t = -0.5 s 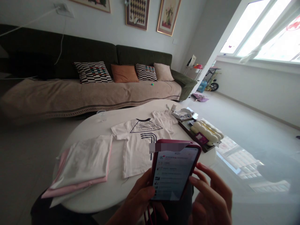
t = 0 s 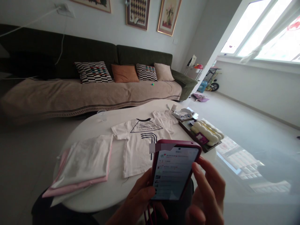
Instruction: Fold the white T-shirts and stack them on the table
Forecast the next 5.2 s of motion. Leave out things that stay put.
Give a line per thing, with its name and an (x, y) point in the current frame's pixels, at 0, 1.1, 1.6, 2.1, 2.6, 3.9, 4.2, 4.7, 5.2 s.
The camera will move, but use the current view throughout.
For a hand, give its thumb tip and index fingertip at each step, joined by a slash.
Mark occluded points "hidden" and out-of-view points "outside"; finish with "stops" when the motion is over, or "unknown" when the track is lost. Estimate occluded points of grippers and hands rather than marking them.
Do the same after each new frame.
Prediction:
smartphone in a dark red case: (175, 171) (165, 157) (164, 156) (167, 157) (166, 156) (167, 158) (166, 157) (166, 157) (169, 159)
left hand: (155, 191)/(165, 171) (151, 177)/(157, 156) (151, 177)/(156, 155) (151, 181)/(157, 155) (151, 182)/(157, 156) (150, 188)/(151, 149) (150, 189)/(151, 151) (150, 189)/(149, 151) (151, 193)/(150, 152)
right hand: (197, 208)/(196, 169) (171, 180)/(181, 156) (177, 179)/(182, 155) (178, 180)/(181, 156) (177, 180)/(183, 156) (176, 182)/(183, 157) (177, 182)/(183, 156) (175, 183)/(184, 156) (188, 180)/(190, 160)

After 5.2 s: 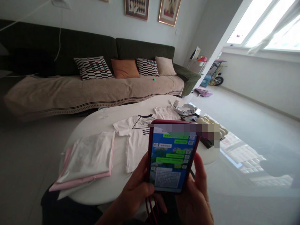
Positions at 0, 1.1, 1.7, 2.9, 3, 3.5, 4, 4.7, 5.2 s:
left hand: (154, 191)/(152, 149) (153, 183)/(155, 150) (151, 175)/(156, 149) (153, 185)/(156, 151) stops

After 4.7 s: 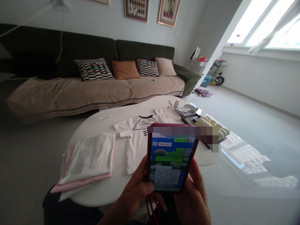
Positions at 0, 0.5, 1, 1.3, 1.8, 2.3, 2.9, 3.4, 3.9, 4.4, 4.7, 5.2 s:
left hand: (152, 188)/(153, 154) (152, 188)/(155, 156) (152, 187)/(154, 152) (160, 192)/(152, 153) (163, 194)/(151, 151) (163, 193)/(151, 153) (163, 195)/(151, 152) (160, 191)/(155, 154) (155, 185)/(155, 152) (155, 185)/(157, 150) (155, 186)/(158, 151) (153, 185)/(155, 152)
right hand: (189, 178)/(191, 160) (189, 178)/(190, 160) (189, 179)/(191, 160) (189, 179)/(191, 160) (189, 179)/(191, 160) (190, 178)/(192, 160) (189, 178)/(191, 160) (188, 181)/(191, 160) (173, 179)/(191, 158) (186, 177)/(193, 160) (190, 177)/(193, 160) (188, 179)/(193, 159)

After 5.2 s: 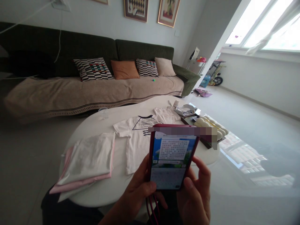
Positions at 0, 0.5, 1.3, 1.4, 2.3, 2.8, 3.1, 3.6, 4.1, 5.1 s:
left hand: (154, 185)/(155, 152) (159, 183)/(157, 149) (161, 184)/(157, 150) (161, 185)/(158, 150) (156, 180)/(157, 148) (158, 191)/(155, 149) (157, 190)/(157, 152) (160, 191)/(153, 150) (163, 191)/(151, 148) (163, 194)/(151, 149)
right hand: (188, 178)/(193, 159) (176, 180)/(190, 154) (181, 179)/(189, 154) (182, 178)/(191, 155) (179, 184)/(191, 154) (176, 180)/(191, 153) (170, 179)/(193, 155) (182, 181)/(189, 153) stops

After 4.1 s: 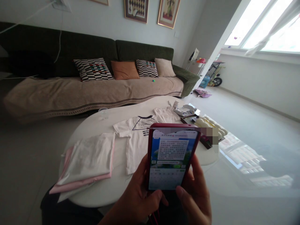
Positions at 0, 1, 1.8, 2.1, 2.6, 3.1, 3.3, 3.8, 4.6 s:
left hand: (163, 190)/(151, 148) (163, 192)/(151, 149) (154, 185)/(154, 151) (154, 185)/(154, 152) (156, 190)/(154, 152) (157, 186)/(155, 150) (153, 177)/(158, 151) (159, 178)/(158, 153) (161, 186)/(156, 153)
right hand: (182, 181)/(190, 153) (183, 181)/(191, 154) (178, 179)/(190, 153) (177, 179)/(190, 154) (174, 177)/(190, 153) (175, 176)/(189, 154) (177, 180)/(189, 154) (176, 181)/(189, 155) (177, 177)/(187, 155)

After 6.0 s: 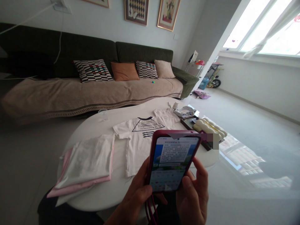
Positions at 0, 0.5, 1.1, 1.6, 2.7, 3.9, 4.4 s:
left hand: (152, 185)/(157, 152) (157, 191)/(160, 153) (155, 187)/(158, 152) (154, 181)/(160, 153) (155, 185)/(156, 154) (155, 188)/(156, 155) (156, 189)/(156, 155)
right hand: (186, 176)/(191, 158) (186, 174)/(192, 159) (187, 174)/(190, 157) (183, 181)/(186, 164) (189, 180)/(189, 163) (188, 181)/(190, 165) (188, 181)/(190, 165)

